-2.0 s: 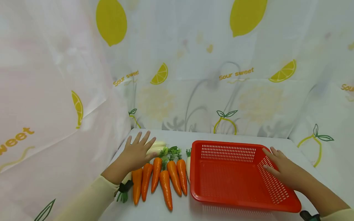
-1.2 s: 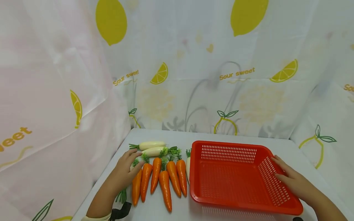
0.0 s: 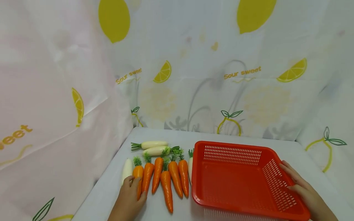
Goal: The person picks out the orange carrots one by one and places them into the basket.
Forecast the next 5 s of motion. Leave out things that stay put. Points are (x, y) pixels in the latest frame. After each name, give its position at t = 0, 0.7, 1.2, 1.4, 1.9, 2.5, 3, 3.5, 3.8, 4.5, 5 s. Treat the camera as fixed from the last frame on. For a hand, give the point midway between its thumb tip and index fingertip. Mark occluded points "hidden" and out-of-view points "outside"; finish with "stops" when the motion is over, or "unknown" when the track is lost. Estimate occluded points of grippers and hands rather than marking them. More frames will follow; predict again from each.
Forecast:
light orange carrot: (138, 180) (139, 177) (141, 176) (140, 176) (140, 175) (139, 173) (138, 171) (145, 163) (149, 159) (171, 150) (191, 150)
white radish with green leaves: (127, 173) (127, 173) (124, 169) (123, 169) (123, 169) (123, 169) (130, 161) (140, 166) stops
left hand: (140, 185) (139, 179) (140, 176) (140, 176) (139, 176) (136, 171) (136, 168) (143, 160) (147, 157) (170, 149) (191, 148)

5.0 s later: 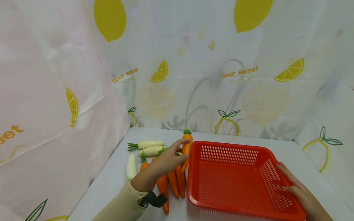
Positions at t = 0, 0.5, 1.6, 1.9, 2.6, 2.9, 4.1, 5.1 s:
light orange carrot: (186, 150) (202, 153) (231, 152) (240, 160) (254, 170) (258, 173) (262, 182) (261, 184)
left hand: (187, 148) (204, 152) (233, 153) (242, 159) (258, 172) (263, 175) (265, 181) (248, 153)

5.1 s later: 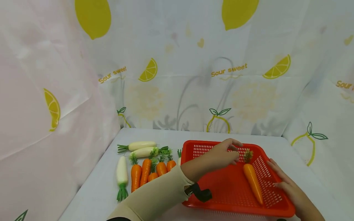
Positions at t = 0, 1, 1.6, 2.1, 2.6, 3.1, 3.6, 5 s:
orange carrot: (136, 180) (136, 180) (136, 180) (136, 180) (136, 180) (136, 180) (130, 184) (129, 185)
white radish with green leaves: (122, 172) (122, 172) (122, 172) (122, 172) (115, 173) (108, 175) (113, 175) (113, 175)
left hand: (239, 152) (187, 161) (160, 159) (145, 159) (136, 164) (135, 170) stops

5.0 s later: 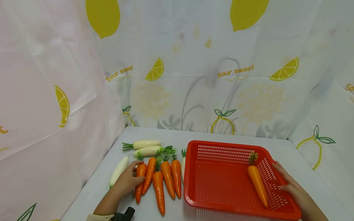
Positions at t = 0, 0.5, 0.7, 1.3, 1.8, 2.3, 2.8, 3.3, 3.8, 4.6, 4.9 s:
orange carrot: (140, 182) (142, 179) (143, 178) (145, 171) (155, 162) (170, 157) (184, 151) (206, 150) (224, 155) (239, 164) (244, 172)
left hand: (141, 171) (142, 168) (142, 167) (144, 159) (155, 151) (169, 146) (183, 139) (207, 139) (226, 145) (241, 156) (246, 164)

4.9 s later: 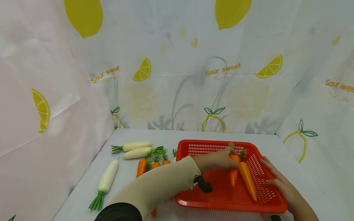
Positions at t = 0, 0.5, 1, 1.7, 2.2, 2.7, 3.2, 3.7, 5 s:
orange carrot: (234, 169) (234, 175) (234, 179) stops
left hand: (235, 161) (235, 167) (236, 171) (234, 169) (235, 160) (206, 139) (182, 139) (162, 143) (140, 165)

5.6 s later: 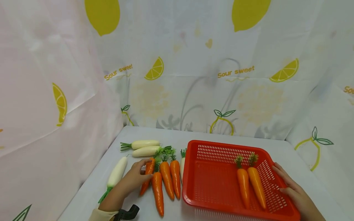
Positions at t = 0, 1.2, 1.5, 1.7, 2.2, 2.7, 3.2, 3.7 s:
orange carrot: (148, 174) (149, 174) (149, 173) (148, 172) (150, 169) (154, 165) (160, 161) (173, 153)
left hand: (151, 168) (149, 168) (148, 168) (147, 167) (147, 163) (149, 158) (155, 151) (166, 145)

